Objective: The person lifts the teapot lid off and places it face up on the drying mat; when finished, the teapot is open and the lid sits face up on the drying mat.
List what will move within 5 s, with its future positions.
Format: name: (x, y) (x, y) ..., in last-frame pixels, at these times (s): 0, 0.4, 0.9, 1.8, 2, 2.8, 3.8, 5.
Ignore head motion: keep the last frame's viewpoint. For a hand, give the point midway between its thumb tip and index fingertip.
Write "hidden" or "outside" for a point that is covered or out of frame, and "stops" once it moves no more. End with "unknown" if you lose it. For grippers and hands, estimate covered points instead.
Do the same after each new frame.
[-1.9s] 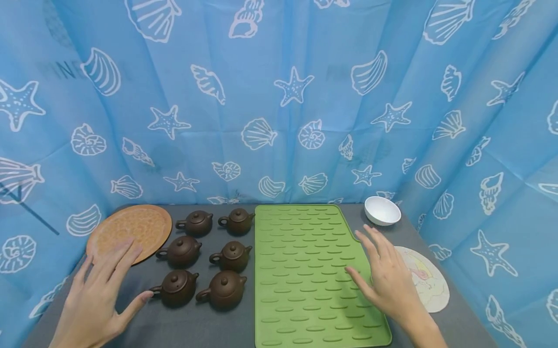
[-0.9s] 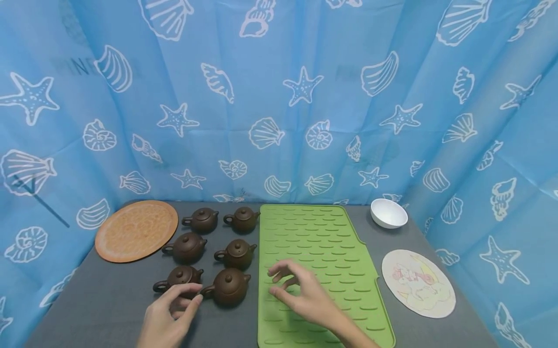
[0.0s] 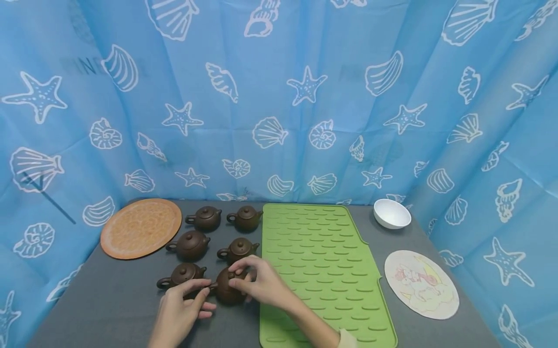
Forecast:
brown clay teapot lid: (229, 279) (230, 278) (234, 274) (281, 254) (283, 255) (281, 270) (279, 269) (276, 271)
left hand: (215, 287) (217, 286) (217, 287) (216, 287) (216, 288) (216, 287) (218, 283) (231, 248)
right hand: (233, 279) (234, 278) (243, 270) (286, 249) (285, 254) (287, 268) (282, 264) (252, 247)

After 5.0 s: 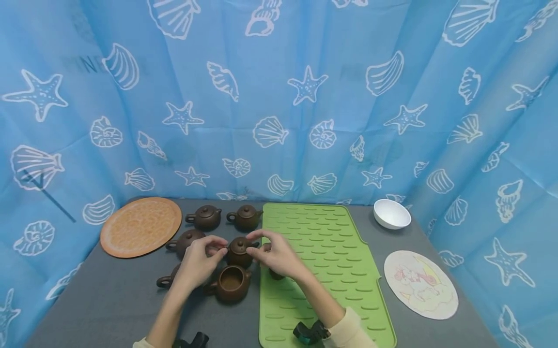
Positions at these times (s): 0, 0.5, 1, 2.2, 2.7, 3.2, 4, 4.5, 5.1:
brown clay teapot lid: (240, 246) (238, 246) (237, 246) (281, 241) (284, 241) (286, 241) (303, 257) (302, 269) (301, 269)
right hand: (252, 246) (245, 244) (244, 243) (289, 238) (291, 237) (293, 236) (307, 258) (306, 269) (303, 270)

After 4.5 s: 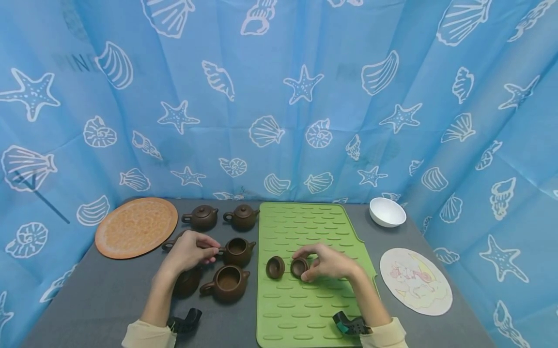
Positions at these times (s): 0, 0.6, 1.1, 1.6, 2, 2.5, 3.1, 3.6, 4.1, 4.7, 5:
brown clay teapot lid: (243, 211) (243, 211) (243, 211) (243, 211) (243, 211) (241, 211) (243, 210) (251, 213) (282, 230) (314, 246) (321, 260)
left hand: (224, 250) (223, 250) (224, 248) (225, 232) (231, 221) (234, 212) stops
right hand: (303, 268) (300, 269) (304, 255) (286, 231) (263, 218) (247, 210) (246, 208) (258, 211) (288, 224) (317, 245) (326, 258)

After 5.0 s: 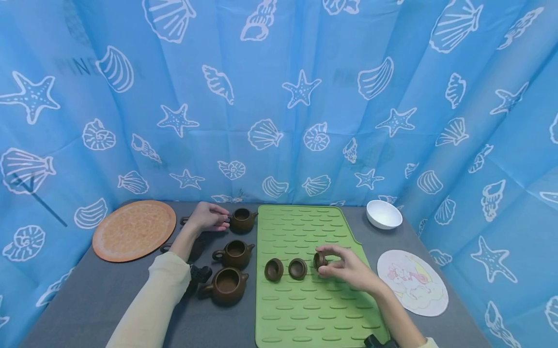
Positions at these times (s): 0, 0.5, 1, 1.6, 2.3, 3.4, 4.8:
brown clay teapot lid: (319, 261) (322, 270) stops
left hand: (233, 216) (233, 215) (233, 215) (230, 214) (211, 210) (185, 219) (187, 219)
right hand: (324, 259) (327, 269) (325, 269) (326, 256) (293, 237) (222, 215) (204, 211)

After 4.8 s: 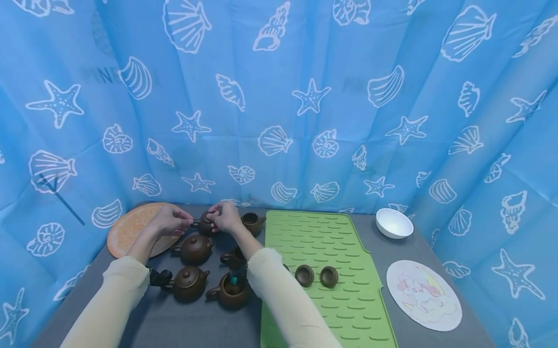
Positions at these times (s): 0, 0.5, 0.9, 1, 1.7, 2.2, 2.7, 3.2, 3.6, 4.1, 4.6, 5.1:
brown clay teapot lid: (208, 217) (220, 211) (245, 211) (255, 215) (276, 236) (278, 246) stops
left hand: (197, 221) (196, 221) (196, 222) (196, 222) (196, 222) (196, 222) (196, 222) (196, 222) (192, 224) (186, 231) (180, 243) (179, 246)
right hand: (213, 214) (226, 208) (251, 209) (261, 212) (278, 238) (281, 247) (281, 249) (283, 248) (286, 244) (274, 241) (242, 242) (209, 236)

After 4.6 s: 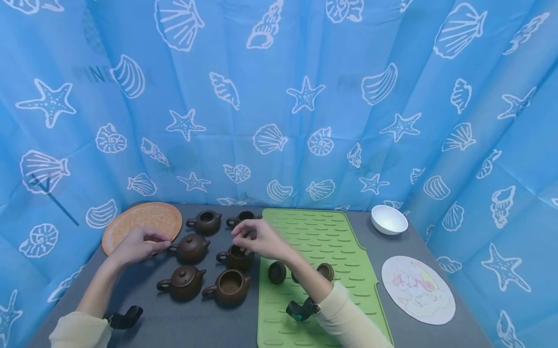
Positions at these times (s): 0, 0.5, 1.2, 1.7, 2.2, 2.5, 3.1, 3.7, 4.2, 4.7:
brown clay teapot lid: (190, 244) (190, 244) (188, 244) (190, 240) (217, 241) (244, 244) (283, 237) (297, 239) (297, 245) (298, 244)
right hand: (238, 241) (205, 235) (194, 241) (198, 236) (226, 239) (251, 239) (287, 230) (301, 238) (302, 244) (300, 244)

